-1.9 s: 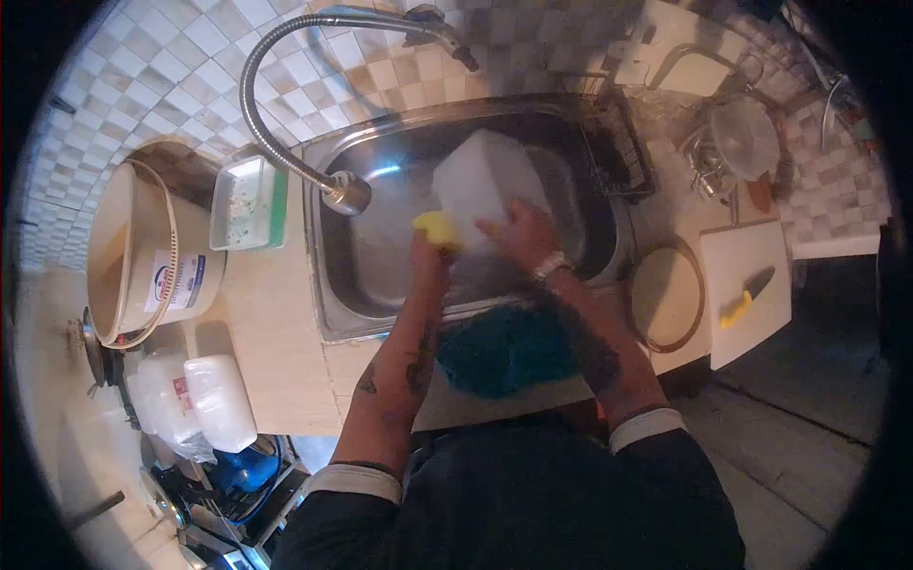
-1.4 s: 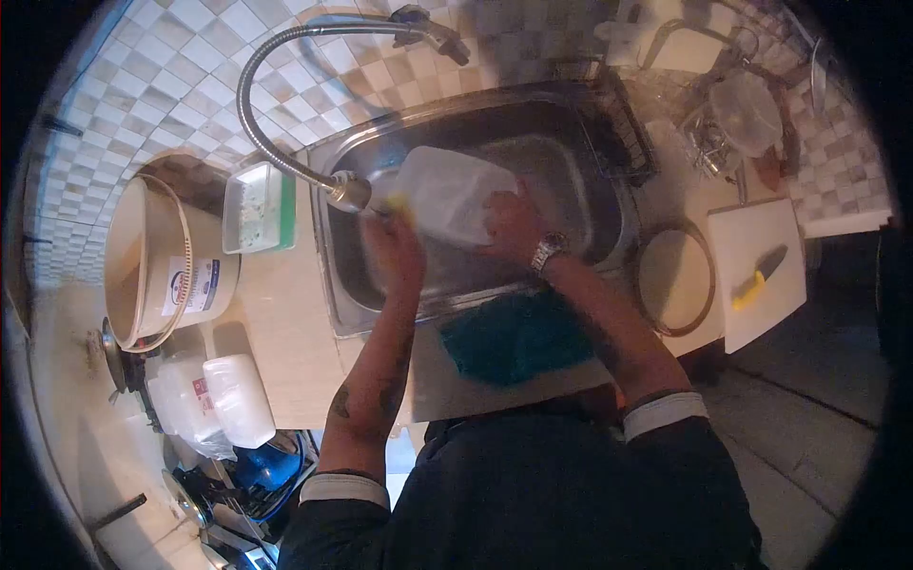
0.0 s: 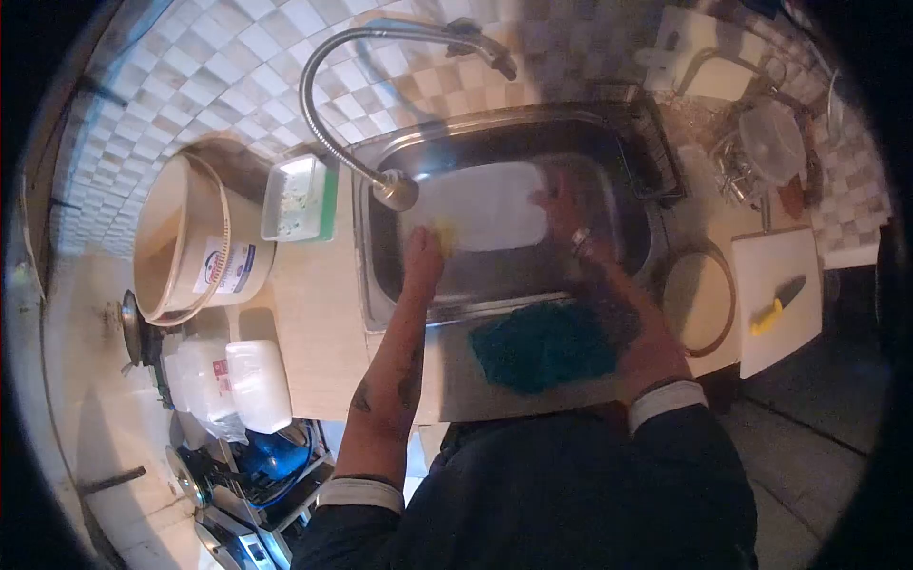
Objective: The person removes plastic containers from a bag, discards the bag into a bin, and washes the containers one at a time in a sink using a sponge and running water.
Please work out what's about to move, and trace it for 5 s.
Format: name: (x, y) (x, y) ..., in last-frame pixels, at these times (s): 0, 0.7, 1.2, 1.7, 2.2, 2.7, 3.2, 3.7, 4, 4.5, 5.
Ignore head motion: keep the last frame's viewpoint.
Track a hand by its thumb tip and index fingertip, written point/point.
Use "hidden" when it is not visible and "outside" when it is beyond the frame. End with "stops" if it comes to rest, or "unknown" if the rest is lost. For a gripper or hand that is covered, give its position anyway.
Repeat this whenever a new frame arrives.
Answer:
translucent plastic container: (482, 207) (493, 254) (494, 247) (485, 241) (484, 216) (466, 224) (463, 241) (468, 228) (461, 218) (467, 235) (465, 239)
yellow sponge: (439, 235) (468, 190) hidden hidden hidden (292, 201) stops
flexible metal faucet spout: (307, 100) (307, 100) (307, 100) (307, 100) (307, 100) (315, 111) (309, 113) (309, 113) (309, 113) (309, 113) (324, 82)
left hand: (438, 232)/(436, 229) (463, 207)/(462, 195) (487, 210)/(494, 199) (456, 215)/(459, 207) (302, 155)/(280, 144) (423, 181)/(425, 159) (407, 198)/(419, 199) (432, 236)/(430, 237) (404, 231)/(437, 223) (408, 224)/(389, 202) (436, 170)/(431, 167)
right hand: (523, 198)/(544, 169) (508, 308)/(476, 236) (518, 303)/(476, 237) (513, 289)/(478, 224) (495, 257)/(477, 191) (453, 260)/(462, 199) (452, 239)/(472, 189) (478, 227)/(507, 177) (514, 239)/(528, 212) (514, 261)/(513, 233) (511, 237)/(521, 201)

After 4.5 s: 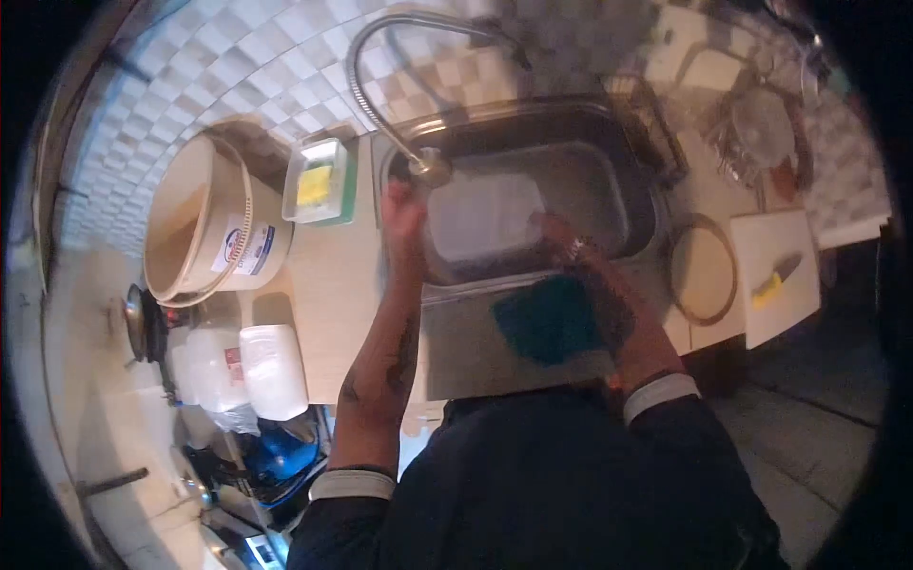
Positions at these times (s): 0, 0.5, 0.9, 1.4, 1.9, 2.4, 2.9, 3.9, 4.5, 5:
translucent plastic container: (485, 215) (485, 217) (484, 216) (480, 217) (484, 213) (475, 218) (457, 231) (481, 216) (473, 208) (494, 201)
flexible metal faucet spout: (352, 74) (372, 57) (347, 63) (380, 67) (371, 68) (357, 81) (357, 91) stops
left hand: (433, 200)/(413, 182) (467, 144)/(460, 144) (416, 165)/(409, 162) (484, 158)/(465, 167) (471, 144)/(448, 159) (425, 169)/(409, 177) (499, 219)/(531, 223) (440, 204)/(434, 196) (417, 189)/(442, 197) (431, 183)/(450, 200)
right hand: (530, 238)/(527, 214) (528, 215)/(535, 183) (529, 216)/(536, 184) (472, 206)/(479, 206) (474, 216)/(476, 195) (509, 217)/(511, 188) (441, 180)/(438, 169) (521, 211)/(539, 192) (534, 170)/(516, 190) (545, 162)/(519, 187)

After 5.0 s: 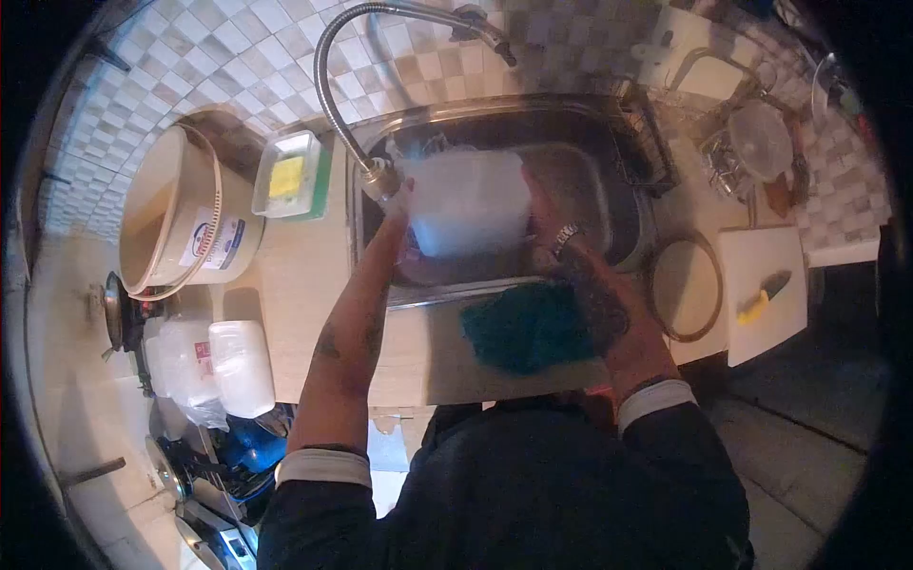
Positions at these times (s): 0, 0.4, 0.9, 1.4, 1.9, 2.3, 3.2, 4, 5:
translucent plastic container: (468, 202) (446, 217) (440, 219) (428, 195) (421, 208) stops
flexible metal faucet spout: (321, 78) (321, 78) (321, 78) (321, 78) (321, 78) (335, 57) (314, 49) (306, 54) (331, 33)
left hand: (402, 181)/(423, 199) (408, 199)/(408, 218) (425, 224)/(399, 186) (412, 229)/(407, 224) (361, 192)/(360, 179) (390, 156)/(382, 139) (381, 193)/(375, 167) (406, 233)/(392, 217) (414, 149)/(396, 133)
right hand: (524, 163)/(497, 188) (495, 197)/(502, 230) (474, 253)/(480, 235) (446, 209)/(439, 162) (427, 256)/(419, 214) (424, 265)/(412, 224) (436, 213)/(454, 202) (444, 212)/(449, 209) (433, 227)/(464, 191)

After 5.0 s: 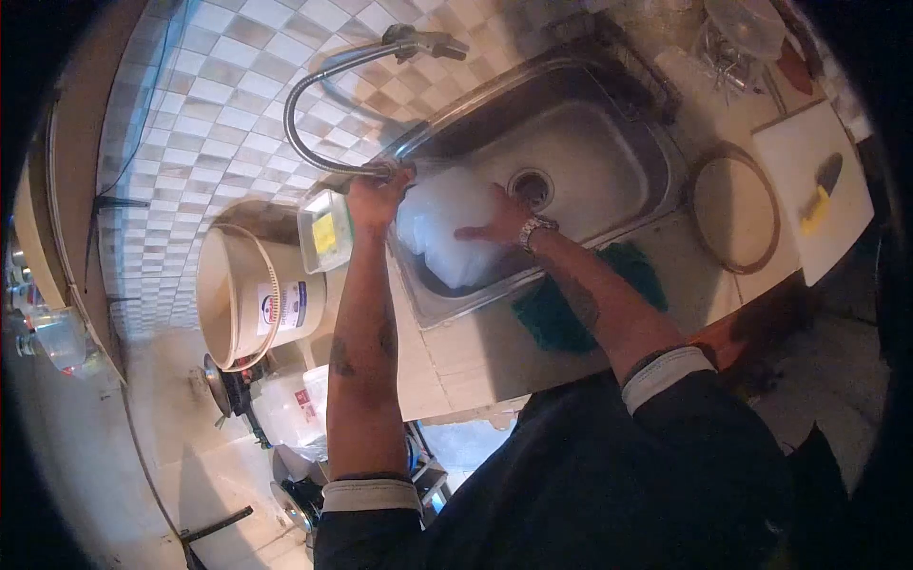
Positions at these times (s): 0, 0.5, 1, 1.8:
translucent plastic container: (449, 225) (461, 226) (456, 234) (490, 174)
flexible metal faucet spout: (290, 114) (284, 152) stops
left hand: (411, 175)/(392, 166) (432, 225)/(416, 221) (471, 285)/(441, 276) (453, 204)/(426, 176)
right hand: (461, 235)/(482, 190) (490, 230)/(492, 190) (456, 209)/(469, 178) (513, 164)/(500, 172)

